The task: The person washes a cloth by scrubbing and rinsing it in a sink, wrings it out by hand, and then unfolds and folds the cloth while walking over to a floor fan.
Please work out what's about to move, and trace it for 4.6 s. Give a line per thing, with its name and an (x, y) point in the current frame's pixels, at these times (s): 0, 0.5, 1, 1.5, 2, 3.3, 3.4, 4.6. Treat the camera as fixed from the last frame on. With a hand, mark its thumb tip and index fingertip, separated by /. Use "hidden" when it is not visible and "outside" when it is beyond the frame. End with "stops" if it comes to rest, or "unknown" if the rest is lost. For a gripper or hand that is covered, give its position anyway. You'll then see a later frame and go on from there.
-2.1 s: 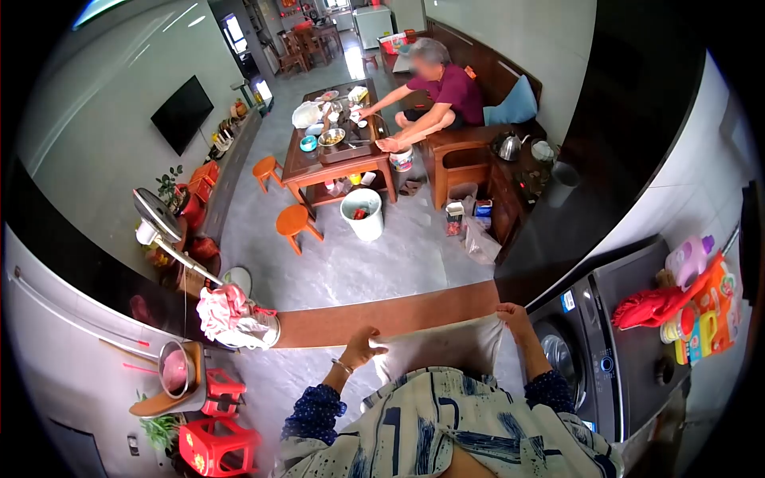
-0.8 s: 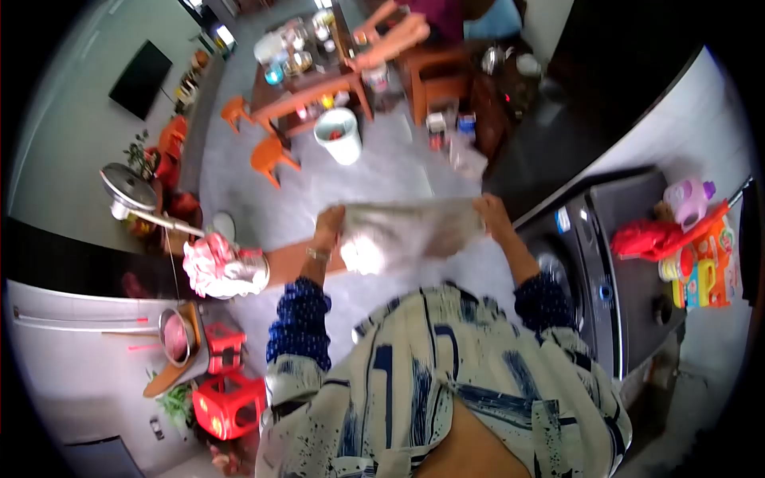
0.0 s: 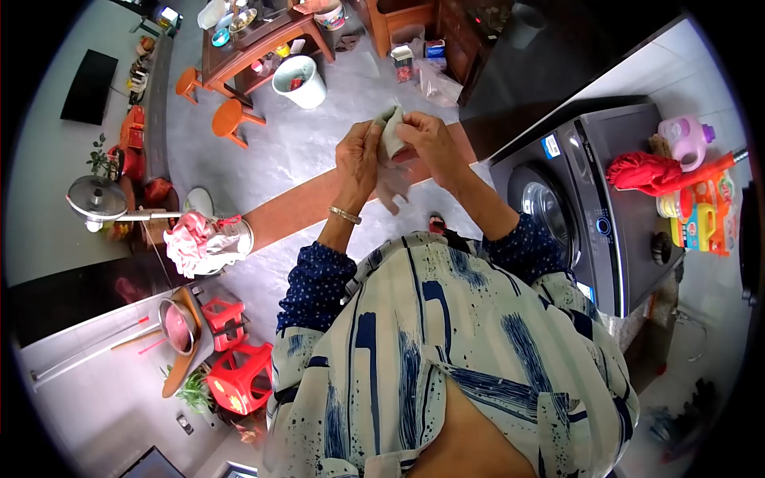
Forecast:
off-white cloth: (392, 155) (396, 127) (396, 151) (382, 173) (362, 152) (364, 200) (361, 196) (423, 163)
left hand: (377, 127)/(383, 126) (390, 147)/(383, 123) (386, 138)/(389, 132) (366, 160)/(369, 155) (326, 170)/(324, 158) (339, 186)/(340, 177) (337, 188)/(337, 178) (394, 185)/(391, 172)
right hand: (398, 126)/(390, 132) (385, 135)/(375, 140) (445, 120)/(433, 95) (408, 157)/(398, 150) (411, 147)/(410, 137) (376, 194)/(367, 171) (375, 189)/(372, 171) (403, 143)/(400, 132)

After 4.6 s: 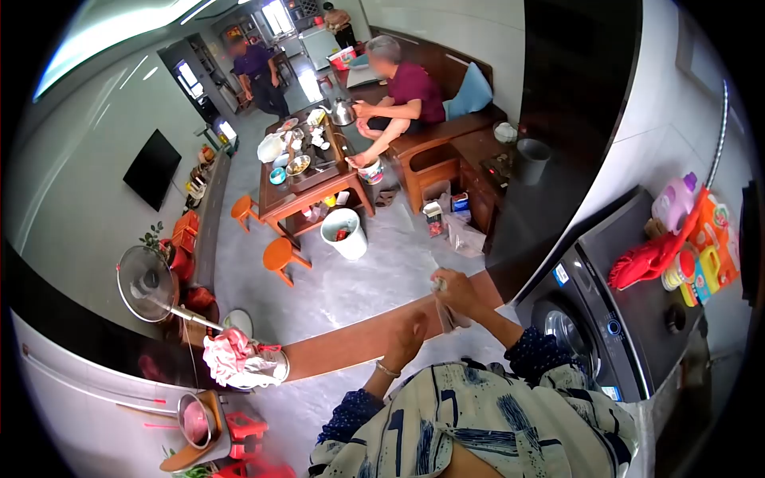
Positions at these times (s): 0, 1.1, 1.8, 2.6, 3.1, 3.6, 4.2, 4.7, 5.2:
off-white cloth: (448, 307) (485, 288) (407, 355) (445, 321) (400, 344) (413, 325) (394, 341) (158, 301) (272, 332)
left hand: (426, 325)/(424, 315) (360, 330)/(373, 326) (405, 341)/(420, 330) (391, 338)/(400, 339) (387, 336)/(401, 335) (397, 335)/(409, 336) (384, 338)/(399, 338) (158, 300)/(152, 301) (269, 324)/(272, 316)
right hand: (433, 293)/(431, 285) (461, 285)/(460, 278) (406, 372)/(389, 362) (439, 313)/(438, 303) (398, 354)/(389, 340) (412, 327)/(409, 317) (403, 369)/(383, 359) (379, 322)/(377, 316) (335, 324)/(337, 319)

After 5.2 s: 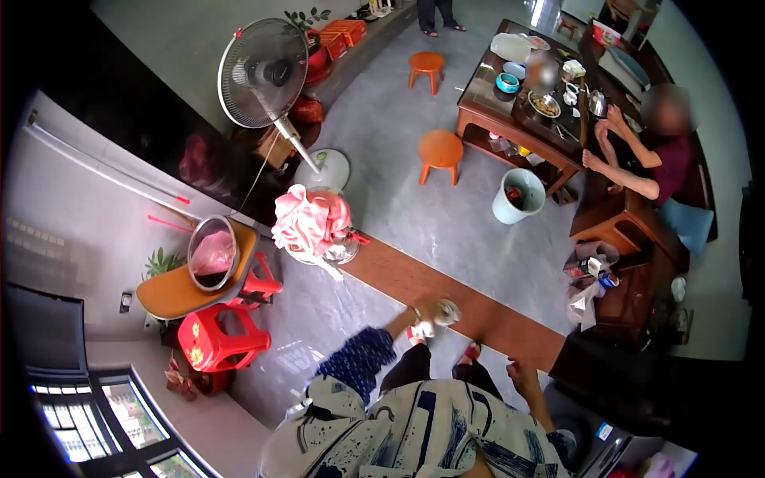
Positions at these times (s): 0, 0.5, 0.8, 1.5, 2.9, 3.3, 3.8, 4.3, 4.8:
off-white cloth: (439, 315) (494, 316) (533, 317) (522, 320) (503, 292) (504, 287) (504, 291) (514, 302) (547, 306)
left hand: (443, 305)/(451, 295) (487, 322)/(495, 301) (524, 323)/(534, 304) (516, 326)/(528, 302) (488, 331)/(499, 311) (497, 313)/(495, 298) (506, 316)/(508, 301) (514, 325)/(514, 309) (548, 324)/(561, 310)
right hand: (508, 366)/(510, 359) (520, 332)/(519, 322) (537, 328)/(536, 319) (532, 328)/(532, 315) (518, 300)/(505, 291) (527, 283)/(515, 280) (521, 284)/(510, 276) (529, 293)/(520, 285) (561, 301)/(555, 290)

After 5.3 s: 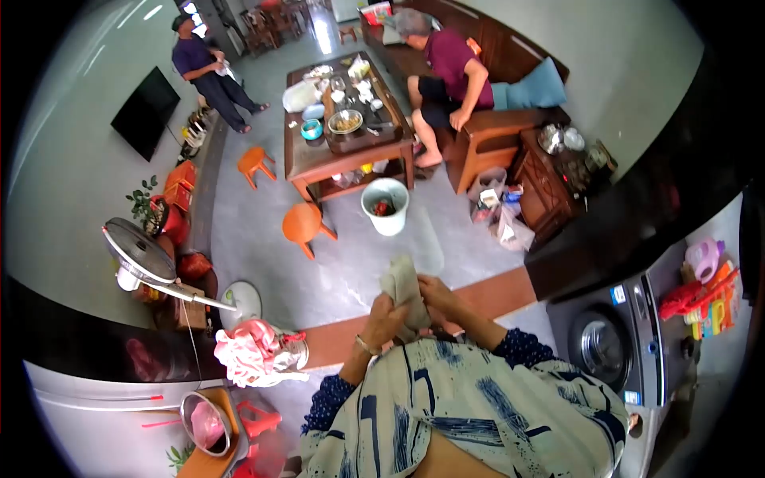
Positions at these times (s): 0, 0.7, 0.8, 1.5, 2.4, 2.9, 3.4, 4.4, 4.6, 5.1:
off-white cloth: (404, 293) (394, 302) (393, 306) (348, 280) (371, 297) (382, 238) (319, 345) (328, 380) (329, 381) (340, 375)
left hand: (405, 306)/(410, 289) (393, 315)/(395, 302) (394, 315)/(394, 298) (374, 308)/(364, 297) (395, 321)/(389, 310) (384, 313)/(381, 296) (344, 356)/(359, 338) (338, 357)/(363, 344) (344, 358)/(362, 352) (369, 348)/(375, 354)
right hand: (409, 282)/(400, 282) (394, 294)/(386, 294) (394, 297)/(387, 295) (380, 279)/(365, 285) (383, 280)/(367, 288) (393, 217)/(373, 217) (333, 341)/(321, 337) (345, 391)/(319, 375) (344, 392)/(320, 378) (351, 386)/(328, 370)

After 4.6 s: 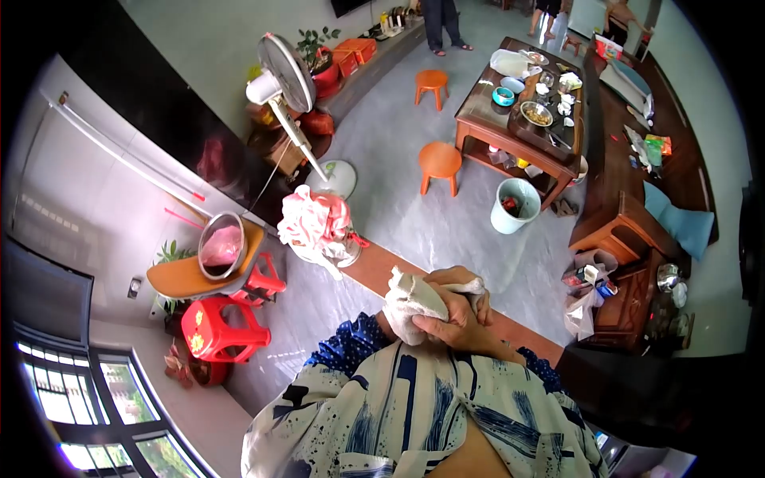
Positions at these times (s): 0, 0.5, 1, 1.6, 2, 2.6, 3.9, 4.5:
off-white cloth: (420, 304) (429, 306) (446, 304) (454, 301) (465, 301) (458, 290) (411, 207) (408, 146)
left hand: (461, 296)/(473, 303) (484, 304)/(479, 314) (502, 291)/(502, 315) (508, 281)/(509, 310) (510, 282)/(512, 306) (496, 265)/(508, 274) (373, 244)/(378, 245) (441, 132)/(438, 131)
right hand: (417, 322)/(405, 293) (423, 321)/(413, 293) (440, 316)/(432, 290) (446, 311)/(440, 288) (458, 311)/(449, 292) (462, 293)/(452, 284) (425, 187)/(411, 187) (417, 152)/(415, 146)

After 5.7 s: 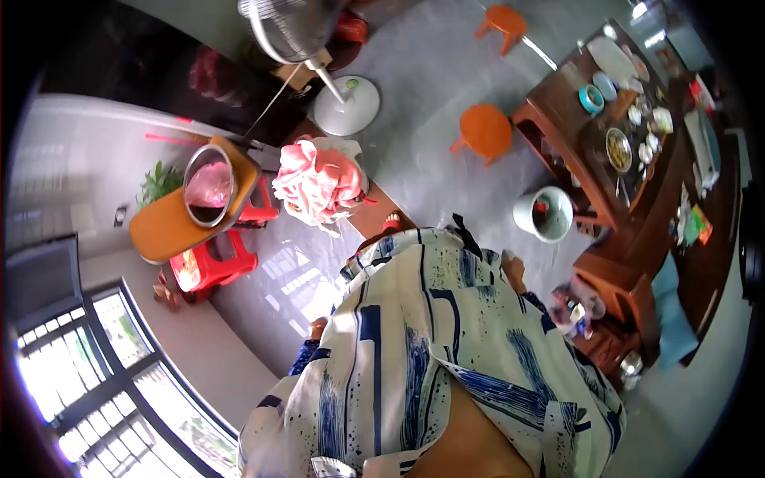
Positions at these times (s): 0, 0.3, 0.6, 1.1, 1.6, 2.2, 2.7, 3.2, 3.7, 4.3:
off-white cloth: (508, 257) (510, 245) (512, 268) (528, 290) (520, 291) (500, 231) (490, 236) (495, 238) (502, 220) (509, 142)
left hand: (333, 313)/(329, 310) (351, 226)/(351, 227) (366, 208)/(366, 206) (409, 193)/(408, 191) (418, 151)/(417, 145) (357, 122)/(353, 120) (325, 75)/(305, 73) (308, 64)/(292, 68) (353, 122)/(342, 118) (376, 32)/(367, 19)
right hand: (503, 252)/(504, 258) (511, 232)/(513, 238) (514, 260)/(514, 264) (533, 277)/(532, 280) (526, 280)/(525, 283) (502, 219)/(503, 228) (492, 226)/(494, 229) (495, 228)/(496, 233) (502, 209)/(501, 212) (506, 131)/(508, 133)

